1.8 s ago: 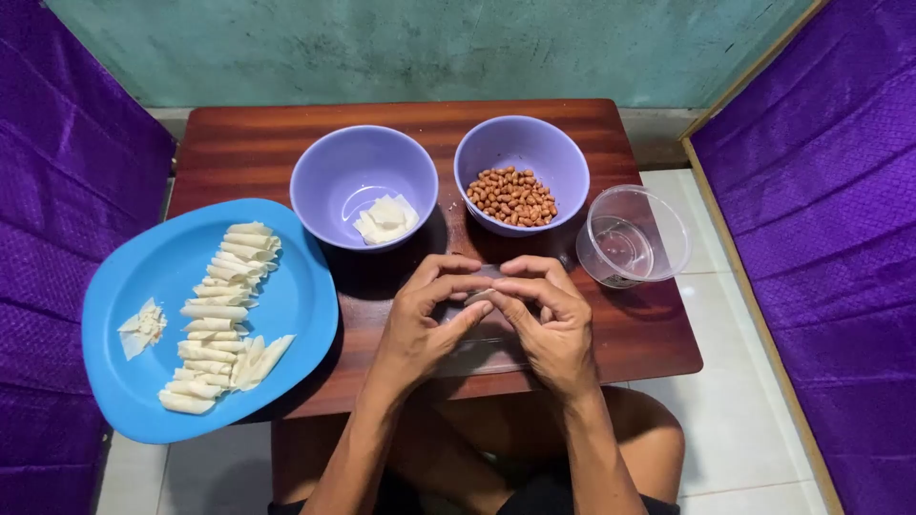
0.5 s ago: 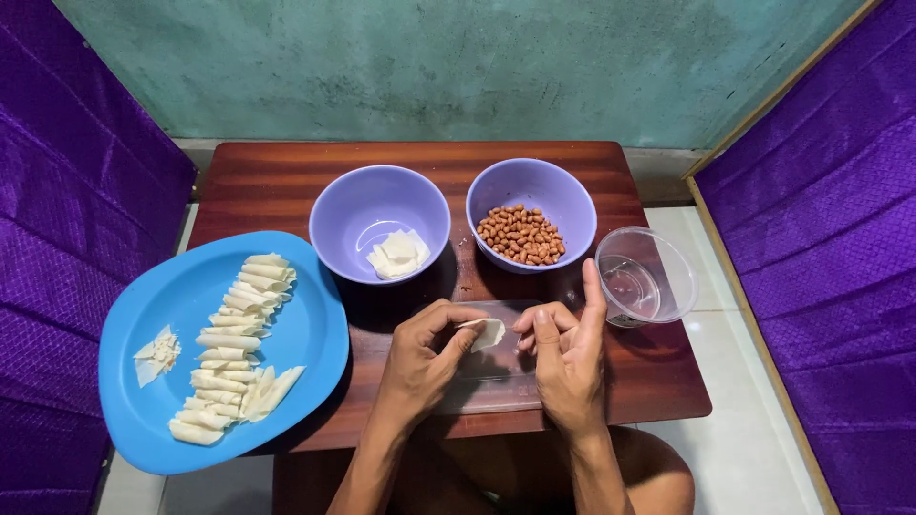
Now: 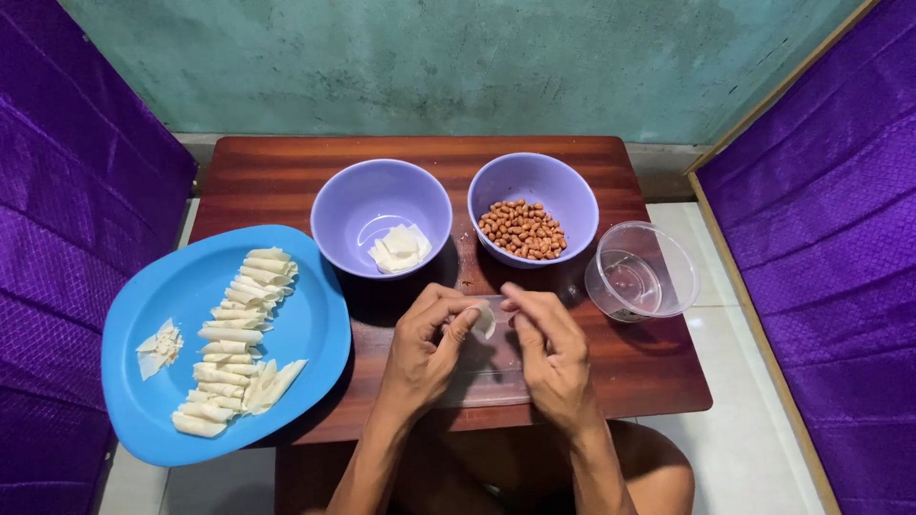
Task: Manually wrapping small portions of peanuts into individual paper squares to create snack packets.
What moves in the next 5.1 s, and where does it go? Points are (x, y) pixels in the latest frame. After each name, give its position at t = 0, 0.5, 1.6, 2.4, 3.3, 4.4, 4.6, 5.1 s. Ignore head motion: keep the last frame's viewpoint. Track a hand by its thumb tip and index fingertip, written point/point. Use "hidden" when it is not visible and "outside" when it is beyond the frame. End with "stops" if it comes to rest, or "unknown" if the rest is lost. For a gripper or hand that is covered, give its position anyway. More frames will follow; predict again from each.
small white square wrapper: (482, 322) (478, 324) (494, 311) (498, 320) (502, 332) (498, 333) (498, 343) (499, 350)
left hand: (476, 316)/(489, 312) (480, 321)/(492, 308) (486, 325)/(488, 316) (489, 325)/(491, 311) (493, 326)/(499, 324) (486, 313)/(470, 352) (491, 314)/(473, 364) (496, 328)/(478, 369)
right hand: (518, 323)/(503, 286) (487, 339)/(507, 279) (505, 319)/(502, 316) (507, 325)/(513, 300) (504, 321)/(502, 313) (518, 320)/(509, 341) (512, 320)/(505, 340) (508, 321)/(505, 352)

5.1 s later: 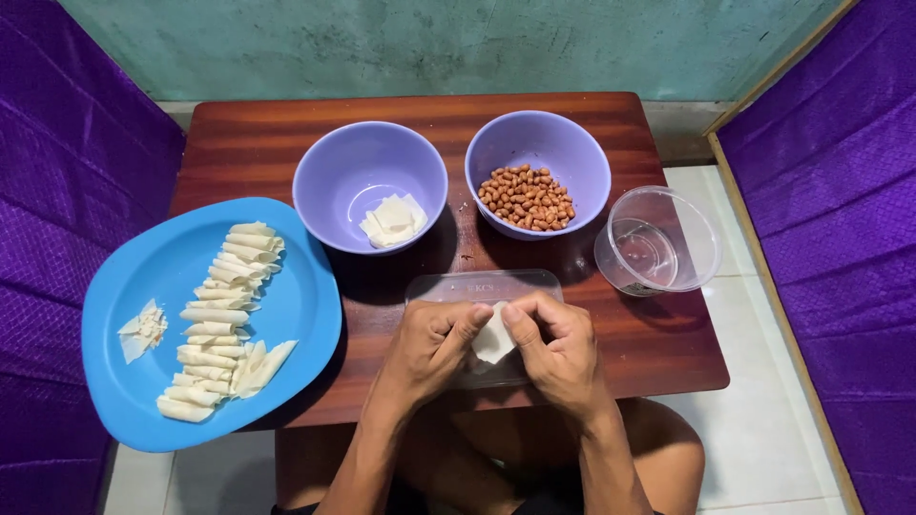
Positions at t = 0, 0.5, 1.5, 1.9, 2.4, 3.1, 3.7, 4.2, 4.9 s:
small white square wrapper: (494, 335) (490, 327) (501, 303) (482, 320) (483, 314) (480, 335) (474, 332) (479, 336) (469, 353)
left hand: (491, 311)/(472, 355) (475, 298)/(471, 356) (488, 309)/(491, 281) (480, 307)/(482, 271) (475, 308)/(478, 266) (480, 309)/(489, 269) (470, 306)/(494, 278) (475, 309)/(485, 266) (457, 329)/(470, 293)
right hand: (504, 304)/(501, 336) (508, 307)/(497, 303) (495, 317)/(509, 273) (488, 317)/(487, 303) (495, 322)/(489, 306) (498, 321)/(498, 284) (496, 321)/(493, 274) (503, 320)/(501, 272) (473, 344)/(491, 304)

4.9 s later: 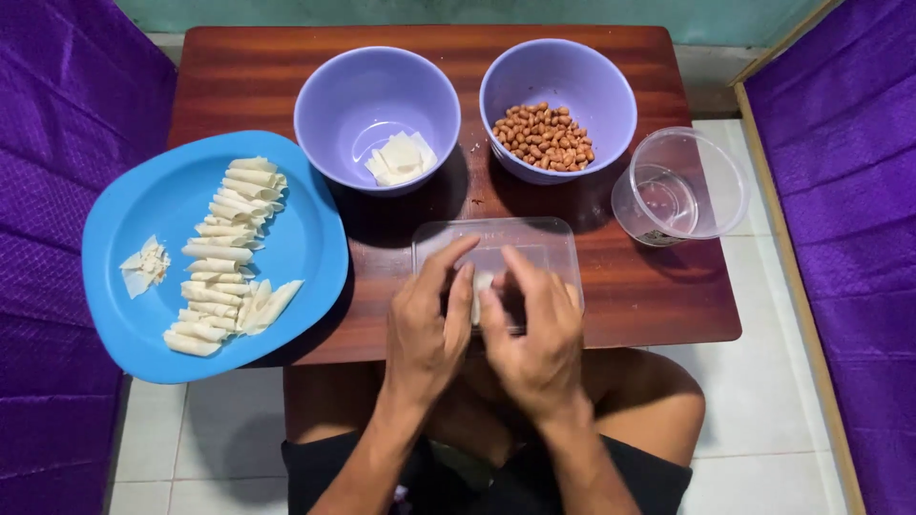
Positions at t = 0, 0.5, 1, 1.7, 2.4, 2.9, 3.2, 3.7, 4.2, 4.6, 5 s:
small white square wrapper: (479, 295) (454, 308) (446, 307) (448, 310) (479, 269) (500, 279) (495, 290) (510, 272) (497, 280) (504, 273) (507, 273)
left hand: (467, 270)/(482, 234) (440, 305)/(442, 272) (426, 302)/(430, 273) (426, 306)/(435, 277) (453, 259)/(452, 219) (494, 257)/(481, 223) (505, 244)/(491, 268) (503, 270)/(515, 239) (488, 252)/(485, 223) (493, 245)/(496, 224) (517, 178)/(522, 160)
right hand: (483, 287)/(502, 245) (468, 313)/(478, 280) (480, 314)/(478, 284) (484, 316)/(480, 299) (501, 260)/(498, 241) (518, 268)/(521, 241) (508, 288)/(513, 272) (517, 279)/(520, 251) (513, 275)/(520, 243) (518, 278)/(513, 255) (540, 159)/(527, 106)

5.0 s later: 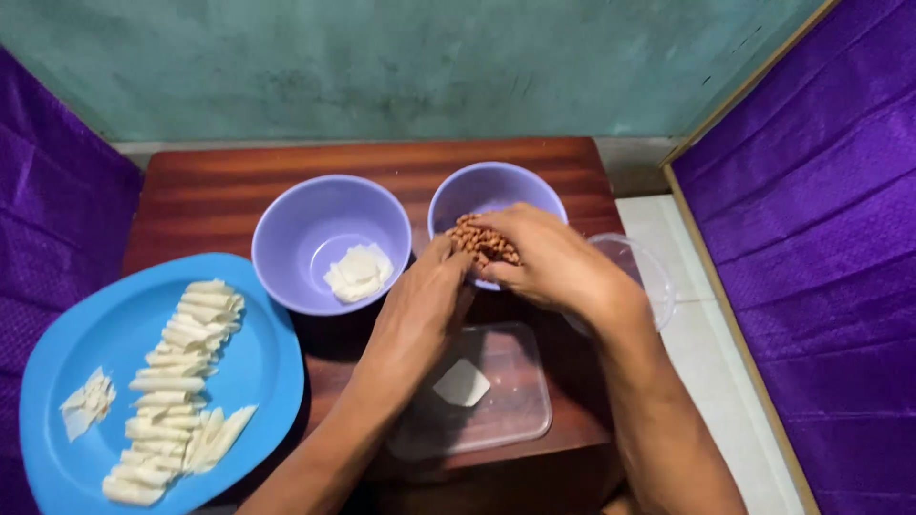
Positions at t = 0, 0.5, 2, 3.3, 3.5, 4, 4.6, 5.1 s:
left hand: (467, 293)/(471, 274) (462, 299)/(474, 290) (472, 301)/(483, 286) (461, 413)/(462, 401) (462, 409)/(462, 397) stops
right hand: (487, 274)/(472, 224) (497, 221)/(492, 196) (501, 219)/(490, 193) (475, 415)/(467, 399) (474, 414)/(468, 398) (477, 412)/(466, 395) (478, 413)/(468, 395) (471, 401)/(468, 387)

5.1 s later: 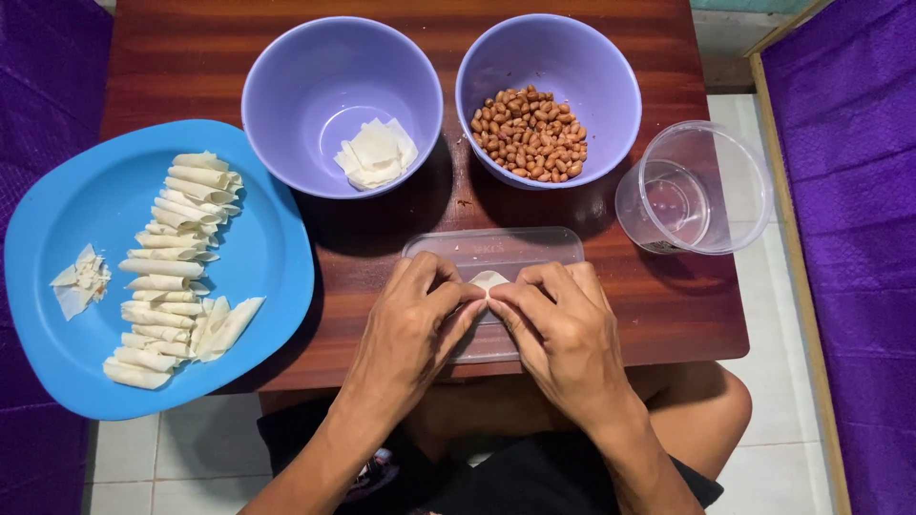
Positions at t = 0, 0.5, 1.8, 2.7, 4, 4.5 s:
small white square wrapper: (488, 285) (489, 283) (466, 288) (462, 291) (466, 293) (478, 304)
left hand: (479, 306)/(481, 297) (482, 301)/(478, 292) (453, 310)/(461, 293) (463, 309)/(458, 298) (468, 309)/(479, 295) (466, 308)/(474, 294)
right hand: (495, 305)/(493, 289) (496, 311)/(492, 293) (481, 300)/(479, 291) (476, 312)/(464, 290) (479, 317)/(480, 284) (487, 320)/(484, 301)

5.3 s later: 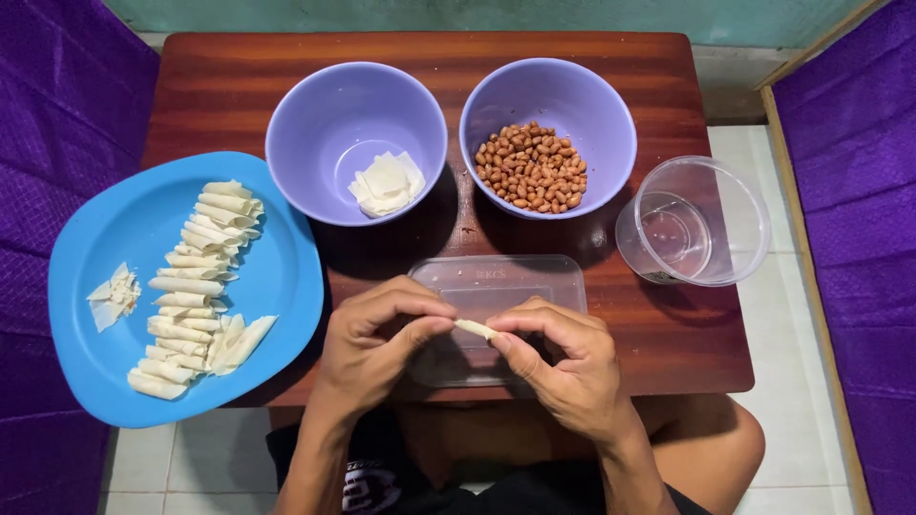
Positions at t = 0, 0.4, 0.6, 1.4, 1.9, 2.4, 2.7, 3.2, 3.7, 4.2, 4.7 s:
left hand: (448, 328)/(453, 317) (470, 343)/(473, 329) (472, 342)/(475, 331) (473, 342)/(476, 331) (473, 344)/(481, 328) (474, 336)/(476, 326) (474, 335)/(476, 322) (462, 329)/(464, 318) (480, 347)/(482, 323) (477, 339)/(479, 329) (464, 334)/(464, 324)
right hand: (496, 346)/(488, 330) (512, 338)/(505, 325) (489, 360)/(492, 326) (487, 352)/(488, 323) (489, 350)/(490, 331) (484, 346)/(485, 322) (482, 342)/(486, 325) (483, 339)/(487, 323) (485, 347)/(484, 325) (481, 346)/(485, 327) (499, 347)/(510, 328)

